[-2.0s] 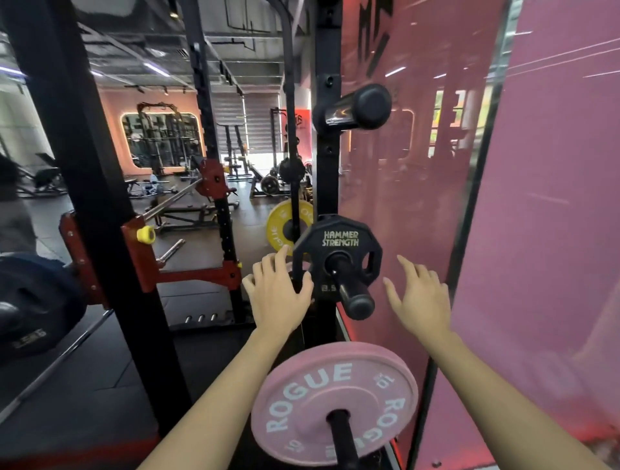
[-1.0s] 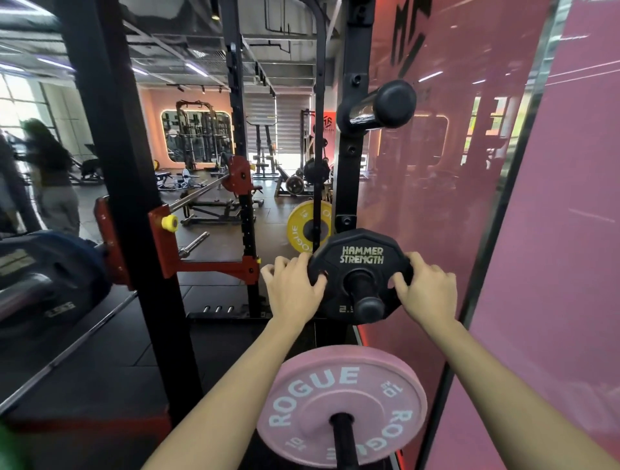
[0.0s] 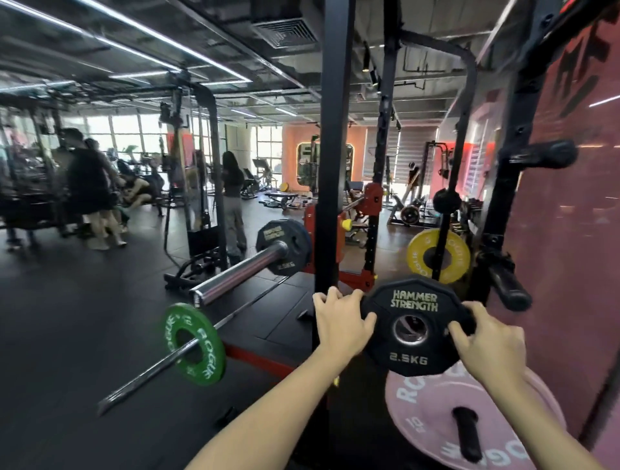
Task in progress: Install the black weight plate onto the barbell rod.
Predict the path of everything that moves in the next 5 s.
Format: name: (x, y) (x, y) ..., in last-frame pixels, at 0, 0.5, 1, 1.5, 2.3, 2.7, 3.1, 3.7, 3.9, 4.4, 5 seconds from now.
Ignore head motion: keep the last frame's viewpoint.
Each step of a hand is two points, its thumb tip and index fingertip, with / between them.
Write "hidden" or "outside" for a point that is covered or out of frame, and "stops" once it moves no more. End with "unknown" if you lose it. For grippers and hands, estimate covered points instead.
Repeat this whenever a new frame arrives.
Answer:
black Hammer Strength 2.5 kg plate: (411, 327) (206, 334) (188, 307) (197, 301) (209, 288) (236, 274) (265, 253) (275, 247) stops
left hand: (363, 313)/(352, 307) (159, 323)/(160, 310) (149, 295)/(151, 282) (165, 291)/(171, 277) (185, 273)/(187, 261) (218, 259)/(213, 249) (250, 245)/(242, 240) (262, 241)/(249, 231) (259, 244)/(245, 234) (230, 255)/(221, 246) (178, 286)/(184, 273)
right hand: (447, 328)/(455, 313) (244, 323)/(255, 307) (220, 294)/(229, 284) (224, 299)/(241, 290) (223, 289)/(260, 275) (247, 275)/(280, 261) (276, 254)/(303, 242) (284, 244)/(310, 234) (283, 246)/(306, 236) (259, 263)/(283, 254) (213, 287)/(246, 271)

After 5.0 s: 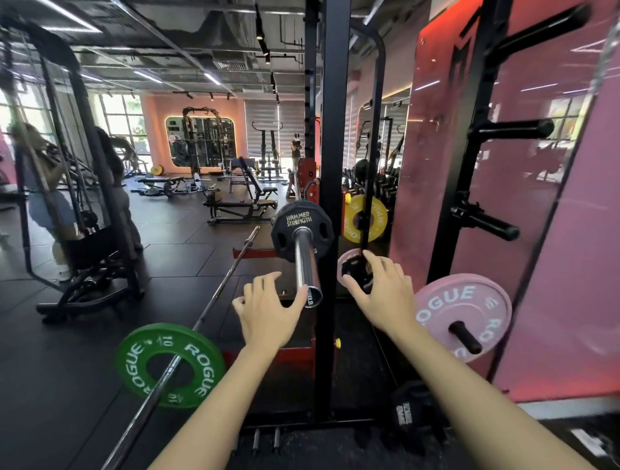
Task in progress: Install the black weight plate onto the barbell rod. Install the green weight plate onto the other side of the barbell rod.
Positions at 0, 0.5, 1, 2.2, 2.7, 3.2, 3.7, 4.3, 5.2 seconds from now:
left hand: (303, 286)/(279, 274) (374, 344)/(335, 320) outside/(226, 423) outside outside outside (24, 196)/(21, 191) (109, 184)/(107, 181) (182, 170)/(180, 168)
right hand: (350, 276)/(368, 253) (437, 339)/(451, 304) (369, 468)/(387, 386) outside outside outside (39, 200)/(55, 192) (116, 184)/(126, 179) (187, 172)/(194, 169)

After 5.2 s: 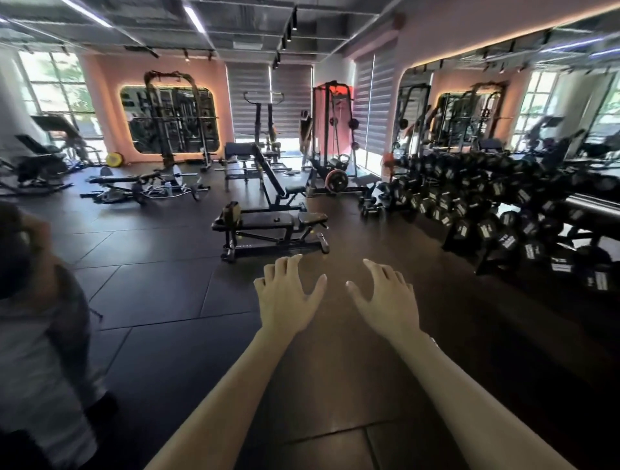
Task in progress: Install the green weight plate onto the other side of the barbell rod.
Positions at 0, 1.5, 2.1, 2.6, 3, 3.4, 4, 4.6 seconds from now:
left hand: (324, 272)/(300, 252) (408, 175)/(403, 170) (475, 171)/(475, 169) (553, 182)/(562, 181) outside outside outside outside
right hand: (350, 278)/(367, 256) (416, 176)/(427, 173) (480, 173)/(495, 171) (562, 186)/(579, 186) outside outside outside outside

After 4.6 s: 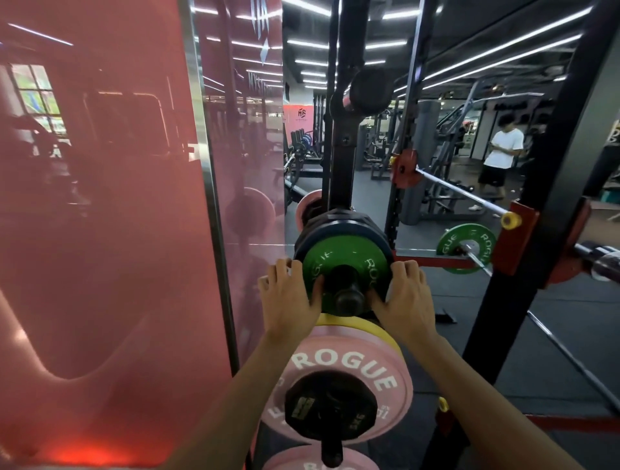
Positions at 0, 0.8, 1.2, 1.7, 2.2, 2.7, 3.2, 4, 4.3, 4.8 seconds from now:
small green Rogue plate: (346, 272) (355, 306) (539, 386) outside outside outside outside outside (617, 277) (603, 267)
left hand: (319, 278)/(302, 277) (323, 304)/(304, 305) (504, 382)/(467, 373) outside outside outside outside outside (619, 282)/(589, 265) (606, 273)/(574, 259)
right hand: (369, 291)/(389, 277) (391, 311)/(409, 303) outside unknown

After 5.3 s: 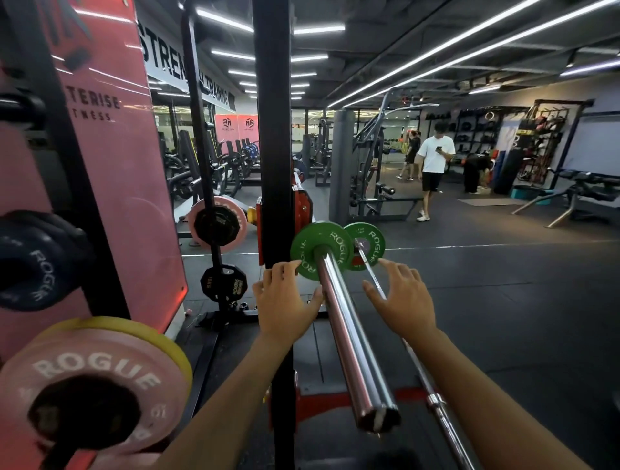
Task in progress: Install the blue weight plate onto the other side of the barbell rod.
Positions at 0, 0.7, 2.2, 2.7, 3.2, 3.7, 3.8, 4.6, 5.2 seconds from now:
blue Rogue 2 kg plate: (21, 264) (21, 264) (21, 264) (21, 264) (6, 264) outside outside outside outside
left hand: (319, 285)/(299, 264) outside/(304, 411) outside outside outside outside outside outside outside
right hand: (366, 281)/(382, 260) outside/(460, 411) outside (2, 276)/(31, 250) (18, 253)/(58, 231) (8, 261)/(42, 239) outside/(32, 242) outside/(17, 265) outside

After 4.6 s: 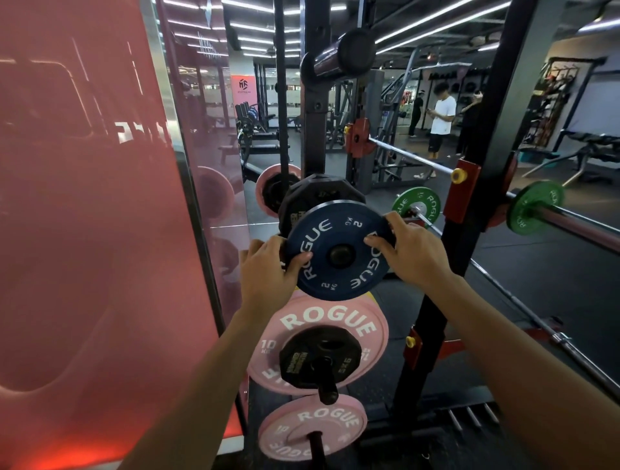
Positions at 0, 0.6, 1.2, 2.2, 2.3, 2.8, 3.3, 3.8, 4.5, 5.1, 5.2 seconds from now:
blue Rogue 2 kg plate: (340, 252) (615, 386) outside outside outside outside outside outside (547, 208) (587, 207) (587, 207)
left hand: (308, 250)/(288, 252) (553, 362)/(494, 338) outside outside outside outside outside outside/(575, 219) (536, 206)/(511, 185) (578, 222)/(554, 205) (596, 227)/(570, 210)
right hand: (370, 235)/(387, 222) outside outside outside outside outside outside outside (563, 206)/(572, 191) outside outside

